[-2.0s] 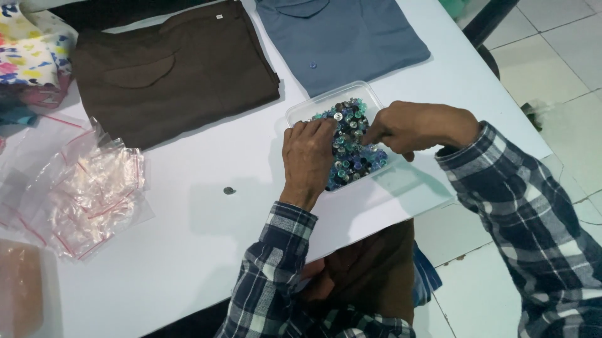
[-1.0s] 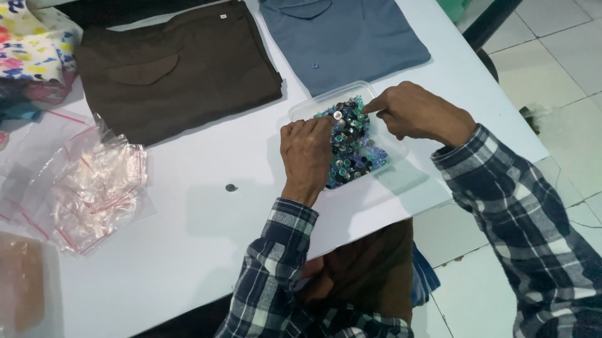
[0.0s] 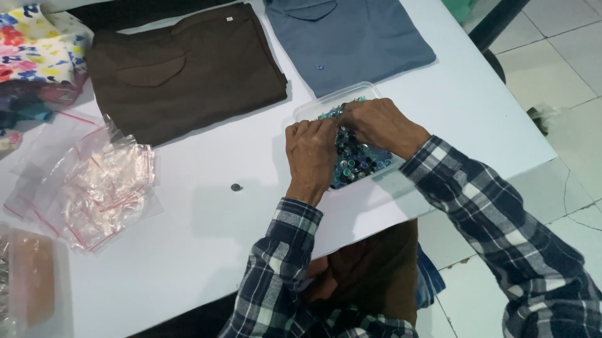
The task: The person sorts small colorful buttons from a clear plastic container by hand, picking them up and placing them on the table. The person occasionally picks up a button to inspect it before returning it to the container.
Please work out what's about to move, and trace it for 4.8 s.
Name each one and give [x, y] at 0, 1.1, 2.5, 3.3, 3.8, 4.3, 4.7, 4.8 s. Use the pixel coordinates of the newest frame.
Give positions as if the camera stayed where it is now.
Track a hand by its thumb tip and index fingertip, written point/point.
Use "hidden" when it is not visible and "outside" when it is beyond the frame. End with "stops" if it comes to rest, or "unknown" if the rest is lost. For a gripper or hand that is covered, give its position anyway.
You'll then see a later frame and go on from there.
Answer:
dark round button: hidden [338, 116] [241, 188] stops
left hand: [333, 128]/[336, 129] [328, 122]/[335, 118] [230, 202]/[222, 191] [232, 200]/[223, 189] stops
right hand: [357, 128]/[347, 125] [343, 119]/[333, 107] [241, 195]/[240, 183] stops

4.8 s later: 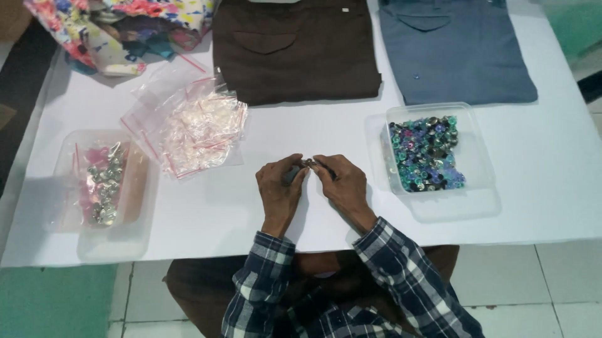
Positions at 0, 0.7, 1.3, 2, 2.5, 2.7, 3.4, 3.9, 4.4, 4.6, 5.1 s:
left hand: [307, 170]/[301, 155] [406, 168]/[417, 155] [413, 143]/[427, 131] [442, 140]/[451, 130] [434, 136]/[437, 136] [431, 133]/[434, 133] [427, 129]/[430, 130] [430, 139]/[433, 133] [405, 133]/[431, 113] [404, 133]/[431, 112] [408, 131]/[431, 116]
right hand: [315, 165]/[316, 157] [444, 162]/[436, 151] [448, 139]/[440, 134] [452, 135]/[441, 132] [452, 163]/[441, 160] [452, 159]/[444, 157] [454, 139]/[447, 133] [470, 141]/[458, 135] [444, 145]/[438, 138] [466, 147]/[458, 146] [463, 132]/[453, 127]

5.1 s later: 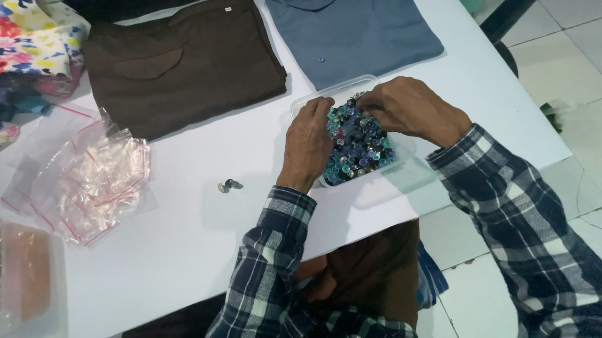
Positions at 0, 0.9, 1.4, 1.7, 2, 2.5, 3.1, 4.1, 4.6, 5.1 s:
left hand: [317, 125]/[333, 103] [321, 127]/[336, 112] [325, 127]/[336, 111] [338, 130]/[343, 114] [340, 128]/[345, 120] [328, 129]/[339, 111] [323, 131]/[337, 114] [340, 127]/[343, 116] [334, 121]/[342, 112] [334, 127]/[335, 119]
right hand: [369, 111]/[360, 108] [365, 115]/[357, 119] [360, 122]/[354, 119] [361, 116]/[353, 119] [356, 118]/[350, 121] [386, 123]/[374, 121] [378, 126]/[373, 125] [353, 117]/[344, 122] [358, 119]/[351, 117] [351, 119]/[340, 114]

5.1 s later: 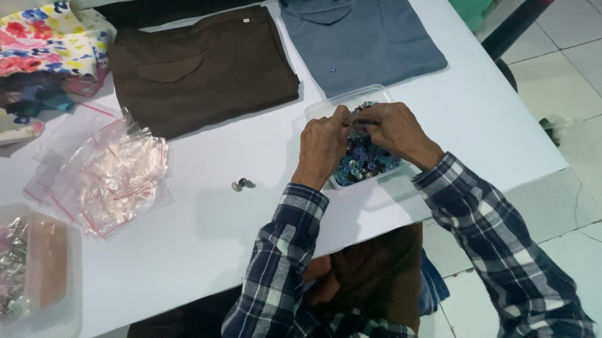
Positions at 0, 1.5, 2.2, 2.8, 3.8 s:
glossy black button: hidden [260, 196] [248, 189] stops
pale green button: hidden hidden [243, 181] [251, 180] [255, 179]
left hand: [346, 131]/[347, 123] [245, 207]/[243, 202] [241, 200]/[229, 187] [236, 197]/[226, 188] [238, 195]/[226, 185]
right hand: [362, 124]/[351, 119] [256, 200]/[251, 193] [246, 192]/[244, 181] [244, 191]/[246, 177] [265, 198]/[265, 184]

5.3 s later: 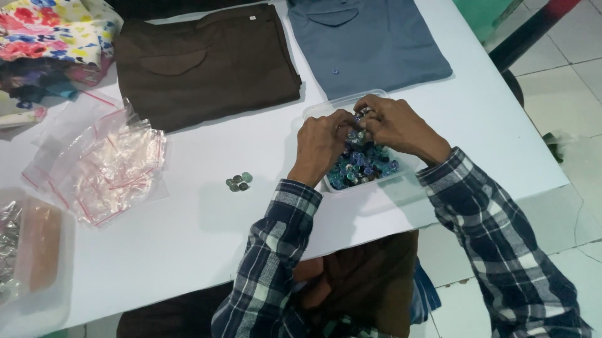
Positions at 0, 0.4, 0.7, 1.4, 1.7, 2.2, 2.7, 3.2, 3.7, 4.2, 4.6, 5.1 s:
left hand: [346, 130]/[352, 120] [340, 132]/[345, 127] [337, 135]/[344, 130] [336, 137]/[343, 130] [339, 136]/[347, 129] [335, 137]/[346, 129] [350, 135]/[351, 118] [343, 130]/[350, 120] [340, 131]/[348, 121] [342, 129]/[350, 122] stops
right hand: [366, 122]/[355, 109] [374, 134]/[374, 130] [383, 129]/[376, 129] [375, 123]/[371, 124] [380, 121]/[372, 119] [375, 123]/[360, 116] [360, 132]/[352, 126] [368, 121]/[362, 123] [370, 115]/[361, 115] [387, 152]/[378, 152] [393, 151]/[377, 157] [381, 139]/[363, 142]

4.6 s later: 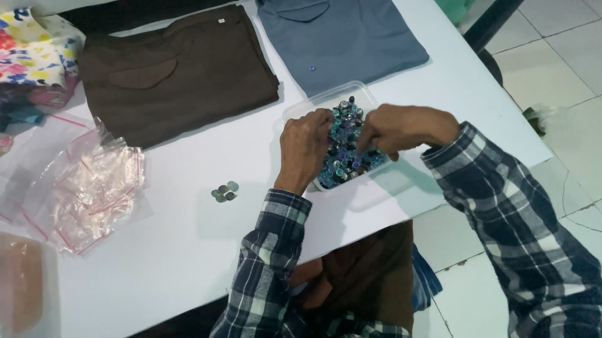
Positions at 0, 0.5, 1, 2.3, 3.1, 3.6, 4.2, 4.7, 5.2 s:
small shiny button: hidden hidden hidden hidden hidden hidden hidden [340, 118] [290, 149]
left hand: [326, 125]/[332, 118] [326, 124]/[331, 116] [326, 123]/[332, 116] [325, 124]/[331, 116] [325, 125]/[330, 117] [325, 126]/[329, 120] [326, 126]/[331, 118] [329, 125]/[333, 117] [288, 159]/[287, 151]
right hand: [378, 144]/[363, 152] [365, 133]/[348, 137] [374, 112]/[356, 111] [363, 117]/[354, 118] [357, 125]/[353, 124] [354, 123]/[350, 121] [365, 127]/[364, 127] [346, 125]/[339, 117] [303, 150]/[294, 146]

